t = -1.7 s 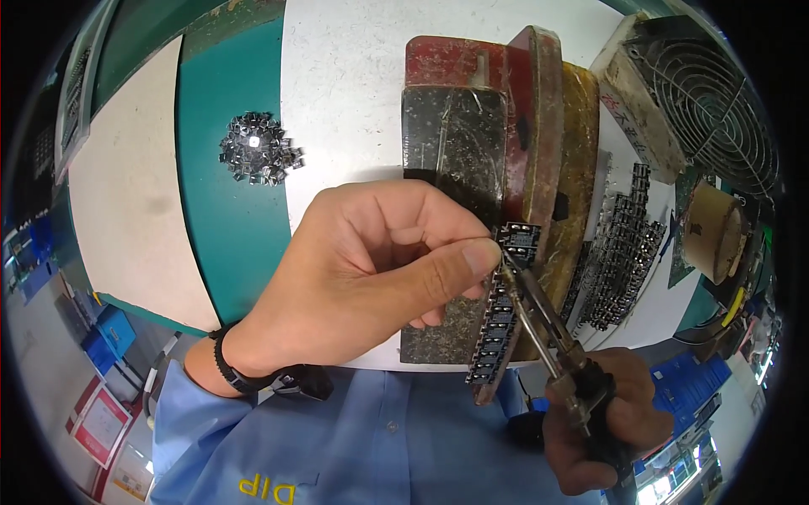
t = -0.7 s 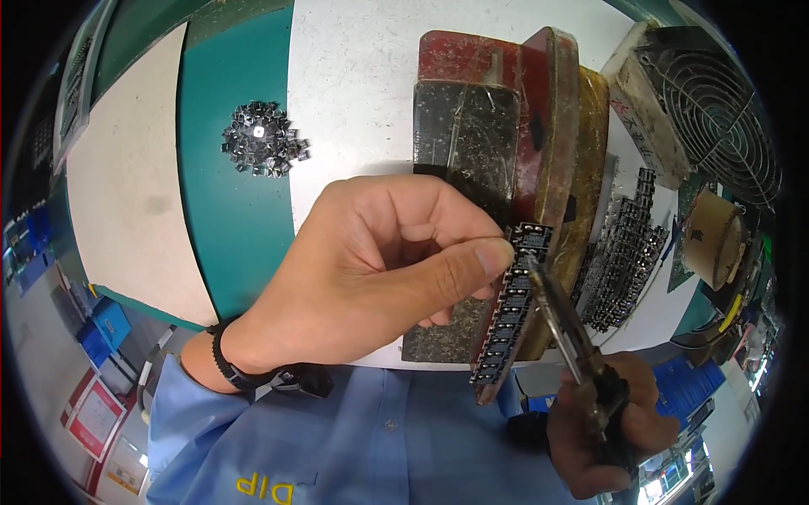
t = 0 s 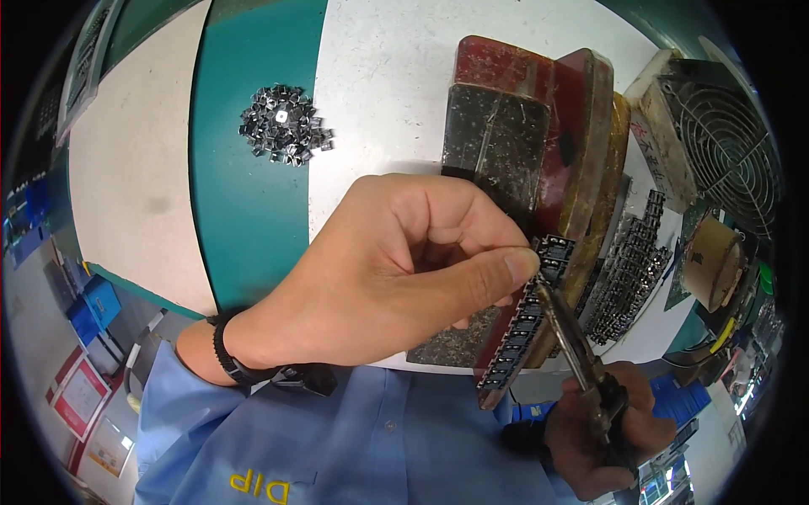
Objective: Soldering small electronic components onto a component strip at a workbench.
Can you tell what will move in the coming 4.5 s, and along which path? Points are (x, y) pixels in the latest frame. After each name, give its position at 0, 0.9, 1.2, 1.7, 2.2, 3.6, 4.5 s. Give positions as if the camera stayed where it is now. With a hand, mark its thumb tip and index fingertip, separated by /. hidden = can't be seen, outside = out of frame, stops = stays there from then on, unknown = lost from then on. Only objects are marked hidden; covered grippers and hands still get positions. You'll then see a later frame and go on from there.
soldering iron with black handle: (602, 396) (623, 397) (631, 397) (701, 347) (616, 408) (606, 398) (599, 392)
left hand: (520, 270)/(512, 265) (517, 274)/(509, 268) (528, 265)/(518, 265) (496, 237)/(486, 248) (508, 233)/(500, 253) unknown

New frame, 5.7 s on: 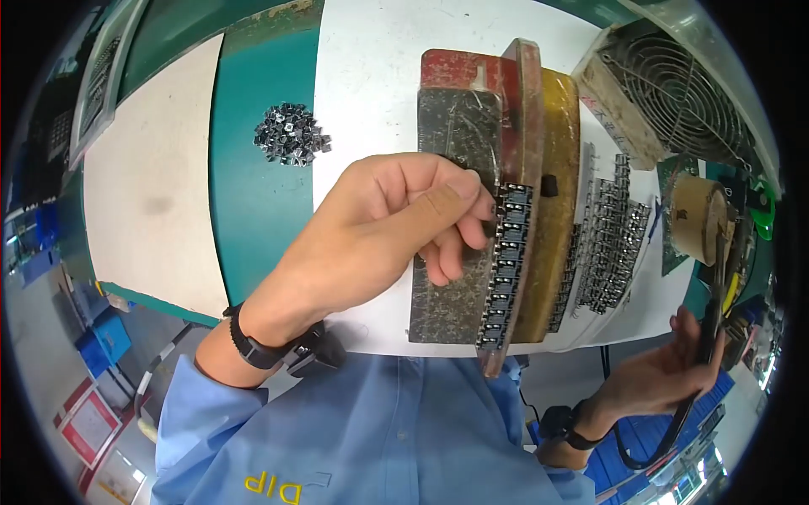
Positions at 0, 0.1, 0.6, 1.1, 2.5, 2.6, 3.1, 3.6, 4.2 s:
soldering iron with black handle: (713, 313) (704, 318) (659, 297) (665, 339) (654, 344) (652, 324) (659, 313) (614, 359) (591, 359)
left hand: (465, 180)/(475, 218) (466, 177)/(476, 216) (444, 167)/(467, 224) (444, 165)/(466, 208) (250, 203)/(247, 195) (260, 187)/(250, 179) (276, 165)/(258, 166) (386, 216)/(404, 234) (439, 237)/(464, 273)
right hand: (710, 371)/(718, 323) (696, 400)/(710, 335) (669, 411)/(684, 310) (688, 398)/(667, 338) (634, 430)/(665, 337) (636, 417)/(662, 322) (658, 399)/(668, 317) (594, 436)/(616, 348) (533, 373)/(575, 360)

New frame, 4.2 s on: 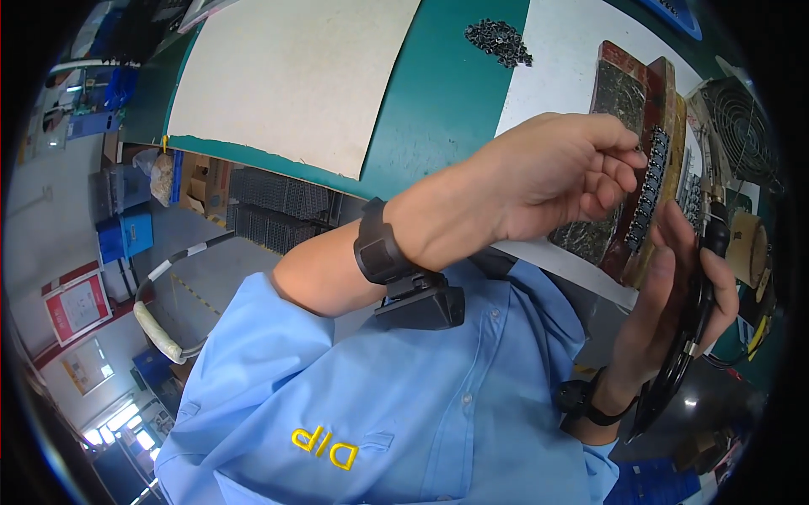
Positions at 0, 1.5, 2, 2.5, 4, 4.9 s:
soldering iron with black handle: (715, 237) (695, 208) (694, 222) (701, 226) (699, 211) (662, 335)
small metal electronic component: hidden (632, 207) (636, 235) (644, 222) (642, 159) (644, 160)
left hand: (625, 133)/(637, 163) (623, 205)/(619, 214) (626, 230)/(632, 214) (636, 207)/(633, 205) (638, 152)/(628, 162) (638, 156)/(629, 162)
right hand: (674, 258)/(704, 243) (623, 244)/(686, 217) (626, 257)/(673, 255) (632, 265)/(686, 255) (653, 246)/(693, 223) (715, 367)/(716, 323)

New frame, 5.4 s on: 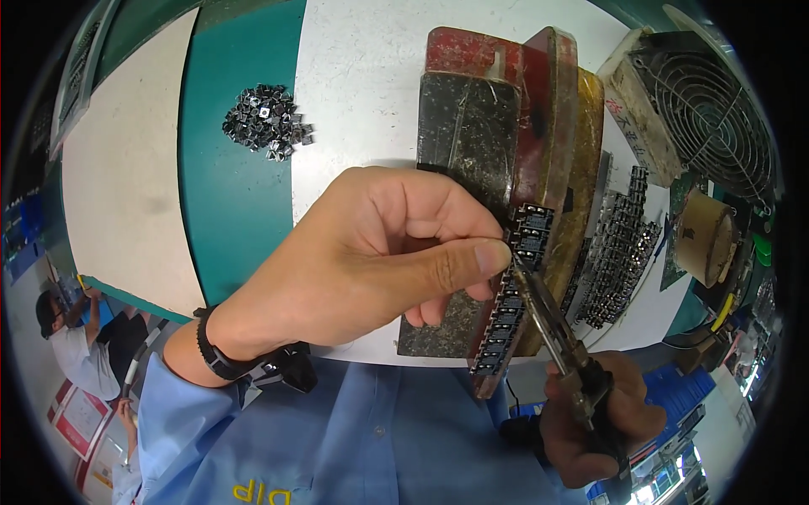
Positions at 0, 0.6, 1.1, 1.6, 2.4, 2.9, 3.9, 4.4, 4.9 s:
soldering iron with black handle: (588, 379) (590, 386) (595, 385) (615, 385) (606, 342) (651, 342) (696, 341) (630, 396) (588, 381)
small metal electronic component: (512, 251) (514, 252) (515, 252) (511, 254) hidden hidden (481, 230) (510, 255) (508, 254)
right hand: (625, 406)/(591, 362) (632, 439)/(637, 385) (642, 404)/(611, 370) (617, 469)/(633, 384) (574, 399)/(640, 355) (553, 397)/(613, 353) (684, 350)/(703, 331) (635, 469)/(660, 399) (599, 461)/(629, 399)

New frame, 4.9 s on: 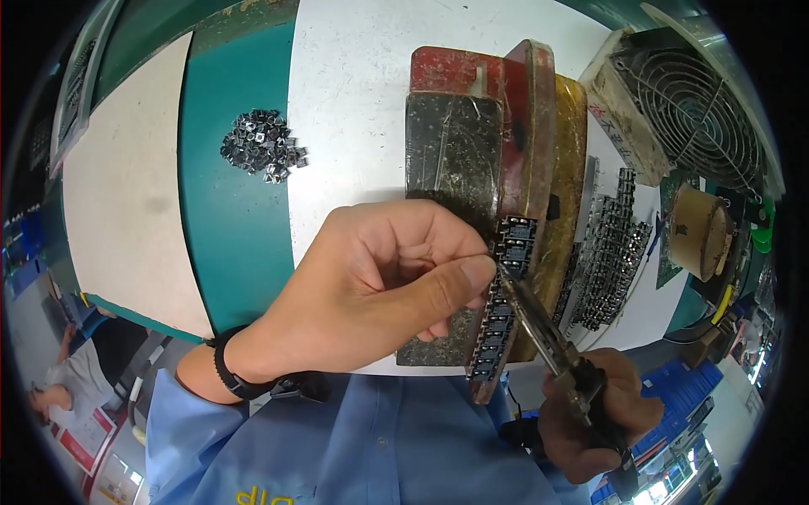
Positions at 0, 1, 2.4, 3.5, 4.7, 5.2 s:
soldering iron with black handle: (583, 381) (584, 384) (568, 328) (606, 402) (554, 343) (605, 351)
small metal electronic component: hidden hidden hidden hidden (460, 363) (463, 318)
right hand: (597, 459)/(625, 397) (599, 476)/(623, 391) (511, 396)/(560, 368) (539, 462)/(600, 424) (460, 379)/(494, 400) (497, 381)/(535, 393)

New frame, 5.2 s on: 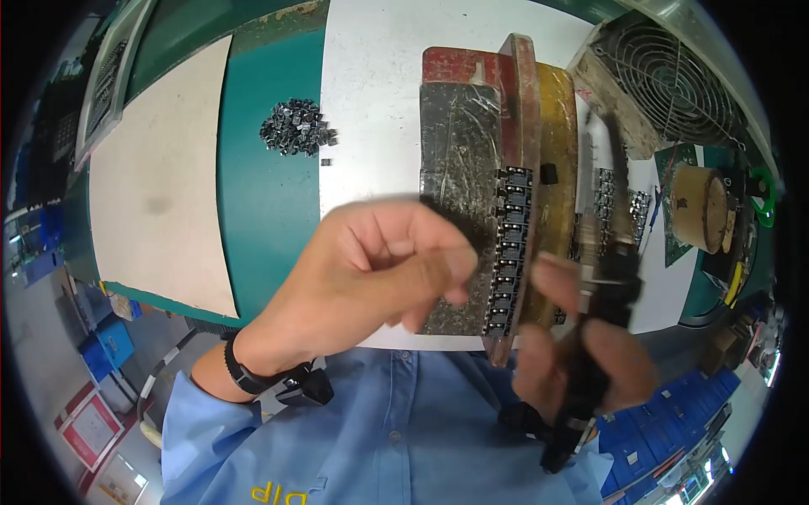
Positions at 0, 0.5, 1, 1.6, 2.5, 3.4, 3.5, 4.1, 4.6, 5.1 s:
soldering iron with black handle: (612, 288) (620, 282) (579, 287) (566, 286) (601, 360) (584, 344) (586, 344) (591, 354) (604, 357) (620, 345)
small metal electronic component: (477, 263) (494, 234) (495, 238) (495, 242) (494, 234) hidden hidden (504, 234) stops
left hand: (462, 262)/(468, 271) (480, 233)/(473, 243) unknown
right hand: (513, 335)/(549, 325) (539, 348)/(598, 319) (507, 348)/(567, 319) (500, 336)/(554, 320) (630, 414)/(638, 359) (590, 443)/(628, 359) (586, 448)/(625, 365) (608, 449)/(633, 368) (632, 450)/(639, 358) (627, 458)/(638, 355)

